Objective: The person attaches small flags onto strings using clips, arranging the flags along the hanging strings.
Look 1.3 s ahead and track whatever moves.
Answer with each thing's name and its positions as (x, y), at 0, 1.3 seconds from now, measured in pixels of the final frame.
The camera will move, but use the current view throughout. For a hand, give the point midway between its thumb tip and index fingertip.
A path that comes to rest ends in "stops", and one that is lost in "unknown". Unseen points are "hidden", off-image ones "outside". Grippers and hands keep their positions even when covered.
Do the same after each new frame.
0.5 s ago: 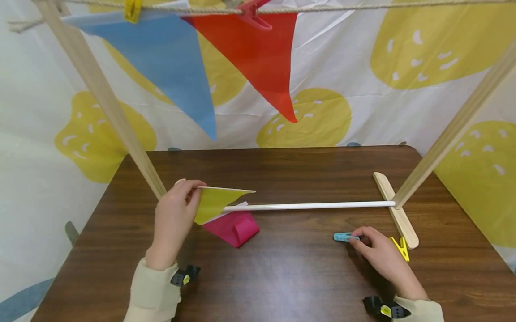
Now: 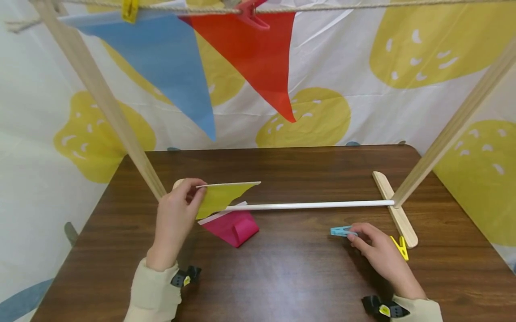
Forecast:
yellow triangular flag: (218, 198) (232, 191)
light blue clothespin: (342, 232) (356, 208)
right hand: (346, 229) (358, 212)

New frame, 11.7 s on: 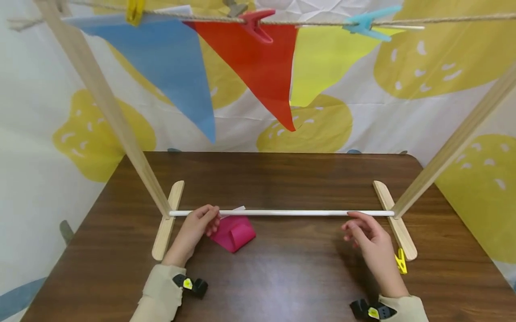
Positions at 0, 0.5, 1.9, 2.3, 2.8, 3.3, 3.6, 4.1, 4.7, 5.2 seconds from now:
pink triangular flag: (234, 232) (228, 237) (215, 239) (213, 242) (219, 241) (219, 247) (218, 247) (215, 247) (214, 248) (213, 242)
yellow clothespin: (401, 261) (401, 261) (401, 261) (389, 255) (382, 253) (381, 252) (378, 250) (373, 249) (374, 250) (376, 254)
left hand: (225, 209) (224, 214) (220, 223) (217, 225) (222, 227) (225, 228) (225, 226) (219, 227) (214, 228) (212, 228)
right hand: (346, 214) (351, 218) (376, 228) (381, 234) (374, 236) (371, 236) (369, 236) (371, 239) stops

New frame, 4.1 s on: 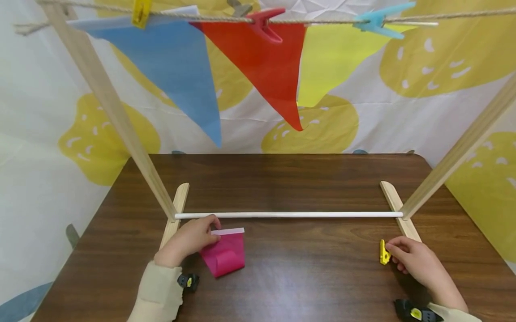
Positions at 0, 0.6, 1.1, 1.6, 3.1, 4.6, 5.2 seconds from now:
pink triangular flag: (225, 252) (226, 250) (226, 247) (228, 258) (234, 199) (226, 221) (233, 225)
yellow clothespin: (385, 252) (385, 252) (388, 257) (388, 257) (388, 256) (378, 248) (371, 242)
left hand: (225, 229) (220, 230) (218, 230) (221, 229) (219, 200) (220, 203) (223, 204)
right hand: (380, 241) (382, 240) (382, 242) (382, 242) (382, 241) (378, 228) (374, 233)

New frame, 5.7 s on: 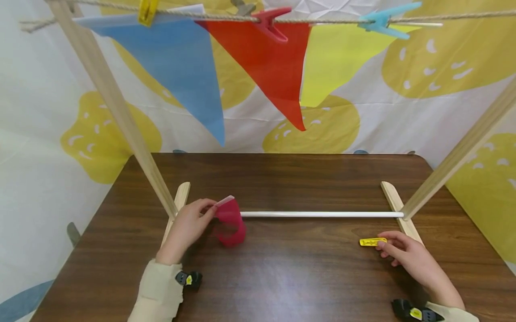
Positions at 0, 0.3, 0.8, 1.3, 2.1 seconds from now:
pink triangular flag: (231, 220) (233, 219) (239, 222) (242, 224) (244, 227)

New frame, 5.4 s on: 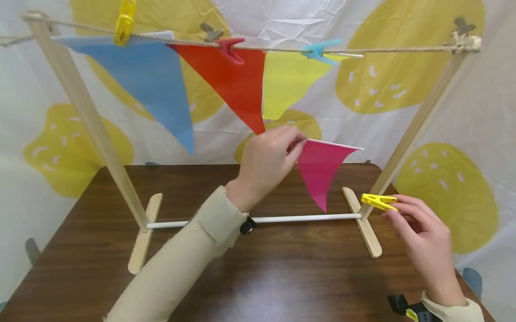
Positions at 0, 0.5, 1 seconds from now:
pink triangular flag: (322, 166) (340, 148) (349, 126)
yellow clothespin: (378, 201) (382, 181) (394, 159)
left hand: (304, 143) (328, 119) (337, 102)
right hand: (383, 208) (387, 190) (398, 171)

